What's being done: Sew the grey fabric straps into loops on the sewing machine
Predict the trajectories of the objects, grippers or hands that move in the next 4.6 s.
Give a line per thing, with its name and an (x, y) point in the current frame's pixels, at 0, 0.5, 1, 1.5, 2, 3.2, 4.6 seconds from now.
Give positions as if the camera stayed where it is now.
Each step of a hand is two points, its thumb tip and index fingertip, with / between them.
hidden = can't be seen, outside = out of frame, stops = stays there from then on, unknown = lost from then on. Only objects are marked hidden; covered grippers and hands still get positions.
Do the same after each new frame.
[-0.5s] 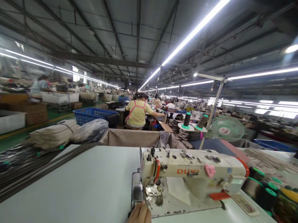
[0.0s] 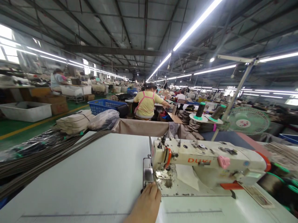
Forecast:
grey fabric strap: (155, 180) (154, 177) hidden hidden hidden (136, 149) (115, 163)
grey fabric strap: hidden outside (212, 219) (157, 197) (156, 188) (154, 182) (153, 174)
left hand: (153, 196)/(159, 189) (149, 194)/(158, 188) (148, 187)/(154, 185) (151, 165)/(153, 158) (153, 161)/(152, 155) (142, 156)/(139, 161) (120, 190)/(118, 191)

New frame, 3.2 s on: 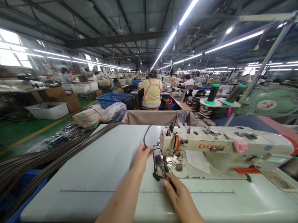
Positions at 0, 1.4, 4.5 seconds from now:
grey fabric strap: (145, 138) (127, 151) hidden
grey fabric strap: (165, 166) (164, 159) (164, 161)
small dark thread snips: hidden (158, 176) (172, 189)
left hand: (151, 144)/(149, 148) (134, 173)/(132, 174) (167, 184)/(168, 169)
right hand: (164, 179)/(161, 176) (155, 175)/(157, 176) (171, 184)/(169, 172)

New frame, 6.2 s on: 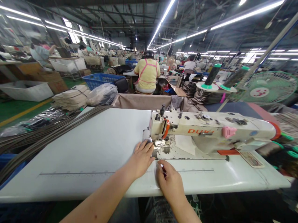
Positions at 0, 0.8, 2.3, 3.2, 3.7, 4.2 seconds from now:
grey fabric strap: hidden hidden (135, 124) (139, 143) (119, 158) (129, 135)
small dark thread snips: (164, 171) (164, 171) (162, 171) (172, 175) (217, 202) hidden
left hand: (153, 156)/(154, 146) (153, 137)/(157, 133) (149, 147)/(150, 148) (153, 165)/(158, 152) (157, 169)/(160, 160) (156, 168)/(155, 159)
right hand: (163, 169)/(158, 164) (163, 169)/(159, 166) (163, 171)/(158, 168) (165, 170)/(161, 169) (207, 191)/(196, 191) outside

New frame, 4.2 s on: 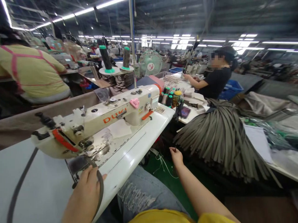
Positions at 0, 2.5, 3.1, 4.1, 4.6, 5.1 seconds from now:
grey fabric strap: (20, 185) (102, 180) (111, 183) (104, 170) (86, 158) hidden
grey fabric strap: hidden (174, 133) (170, 128) (143, 144) (125, 156) (121, 160)
small dark thread snips: hidden (167, 143) (167, 134) hidden hidden hidden
left hand: (102, 174)/(98, 167) (90, 178)/(98, 165) (90, 176)/(97, 163) (89, 177)/(97, 162) (93, 173)/(97, 162) (88, 168)/(91, 159)
right hand: (169, 146)/(170, 147) (161, 141)/(161, 145) (160, 133)/(160, 136) unknown

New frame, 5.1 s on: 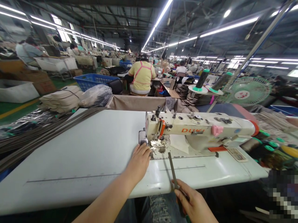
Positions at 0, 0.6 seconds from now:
grey fabric strap: (174, 173) (167, 169)
right hand: (175, 188)/(171, 182) (169, 183)/(165, 177)

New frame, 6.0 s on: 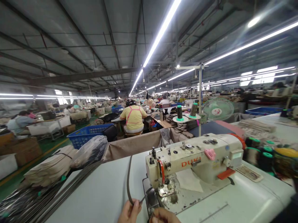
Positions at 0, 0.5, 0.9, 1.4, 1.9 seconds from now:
grey fabric strap: (158, 198) (158, 198) (158, 198) (160, 202) (161, 207)
small dark thread snips: hidden (148, 208) (148, 200) (147, 194) hidden

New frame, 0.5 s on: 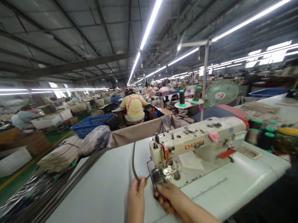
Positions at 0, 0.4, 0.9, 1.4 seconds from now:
grey fabric strap: (163, 177) (163, 177) (165, 180) (166, 184)
small dark thread snips: (154, 185) (154, 179) (153, 174) hidden
right hand: (155, 181)/(156, 193) (156, 176)/(156, 186) (155, 174)/(156, 181) (169, 197)/(170, 200)

